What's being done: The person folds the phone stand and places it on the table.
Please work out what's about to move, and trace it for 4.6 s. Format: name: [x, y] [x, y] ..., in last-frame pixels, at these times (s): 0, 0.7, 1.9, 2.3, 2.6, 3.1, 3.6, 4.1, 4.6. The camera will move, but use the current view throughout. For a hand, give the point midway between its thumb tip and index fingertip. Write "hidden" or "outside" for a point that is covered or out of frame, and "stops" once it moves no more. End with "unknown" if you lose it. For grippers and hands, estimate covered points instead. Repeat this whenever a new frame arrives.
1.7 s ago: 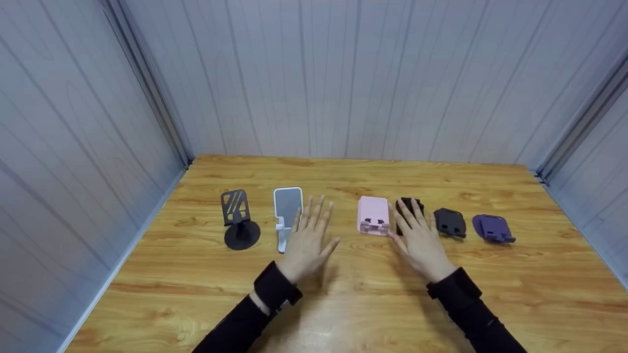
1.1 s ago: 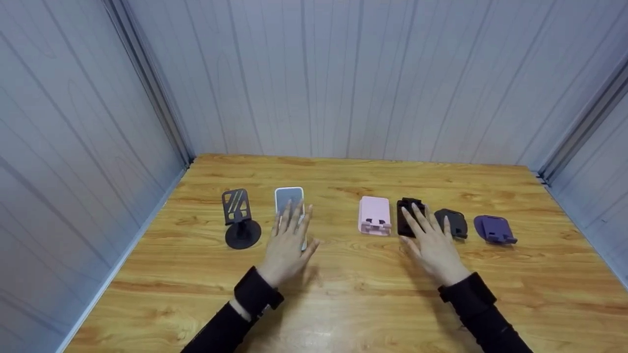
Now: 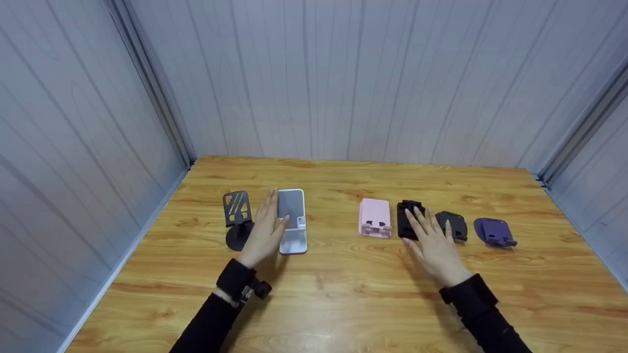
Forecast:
white folding phone stand: [292, 222] [292, 222] [313, 227] [327, 226] [343, 223] [358, 224] [368, 228] stops
left hand: [279, 200] [276, 203] [297, 208] [313, 205] [328, 203] [344, 202] [354, 205] stops

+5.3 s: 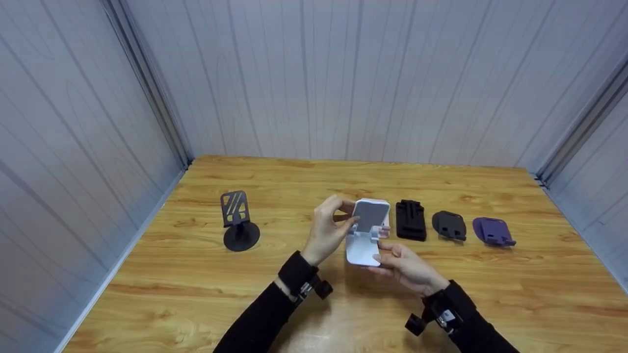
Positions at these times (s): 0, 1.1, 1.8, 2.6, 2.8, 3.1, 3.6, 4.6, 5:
white folding phone stand: [367, 232] [373, 239] [377, 233] [380, 232] [379, 231] [379, 230] [378, 228] [364, 212] [345, 211]
left hand: [356, 212] [357, 225] [355, 214] [363, 229] [363, 229] [362, 230] [362, 231] [348, 216] [330, 213]
right hand: [365, 252] [382, 230] [387, 227] [391, 231] [388, 232] [385, 234] [382, 232] [387, 229] [393, 228]

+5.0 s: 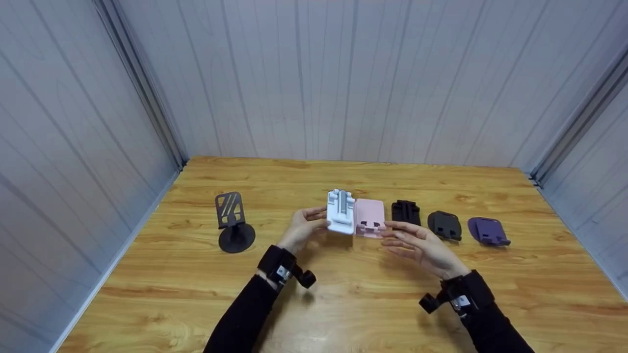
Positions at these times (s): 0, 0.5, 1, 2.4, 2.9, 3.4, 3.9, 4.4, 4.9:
left hand: [326, 214] [323, 213] [321, 215] [336, 205] [329, 221] [297, 222] [263, 219] [243, 209] [221, 201]
right hand: [388, 229] [388, 228] [386, 228] [393, 225] [393, 226] [397, 227] stops

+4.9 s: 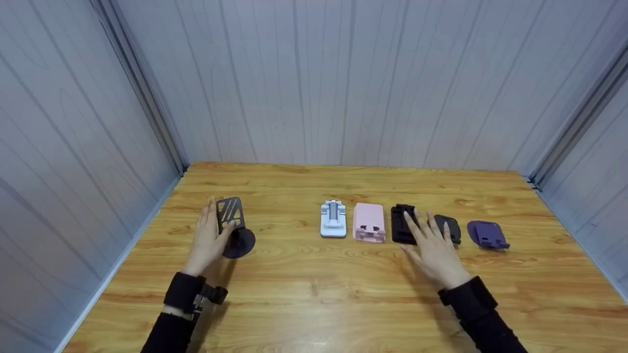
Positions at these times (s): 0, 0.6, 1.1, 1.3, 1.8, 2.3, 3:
dark gray slotted phone stand with round base: [234, 227] [234, 227] [234, 227] [237, 227] [257, 224] [288, 221] hidden
left hand: [221, 206] [214, 212] [218, 220] [221, 218] [241, 214] [272, 211] unknown

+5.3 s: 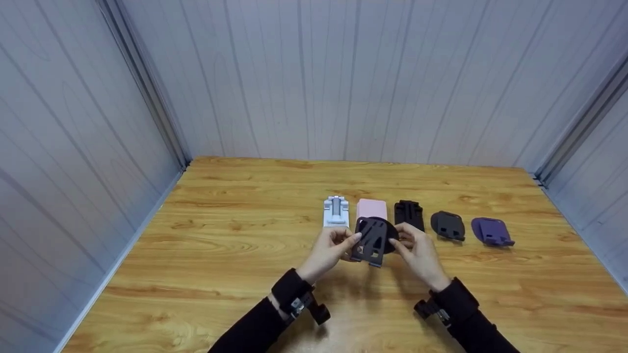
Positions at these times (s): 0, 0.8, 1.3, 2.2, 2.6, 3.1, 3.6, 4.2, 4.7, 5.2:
right hand: [385, 235] [387, 232] [387, 232] [383, 240] [384, 234] [377, 240] [377, 241] [377, 245] [375, 244] [376, 240]

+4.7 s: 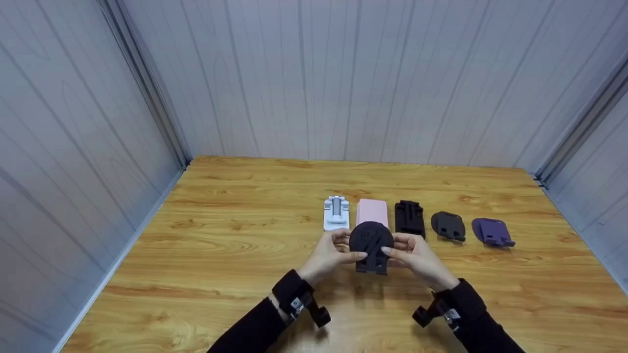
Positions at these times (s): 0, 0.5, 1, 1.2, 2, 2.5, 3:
dark gray slotted phone stand with round base: [372, 247] [370, 244] [346, 221] [332, 212] [302, 214] [296, 217] [298, 218]
left hand: [360, 245] [359, 241] [335, 218] [318, 209] [289, 206] [284, 214] unknown
right hand: [376, 244] [376, 240] [384, 230] [383, 232] [382, 238] [383, 239] unknown

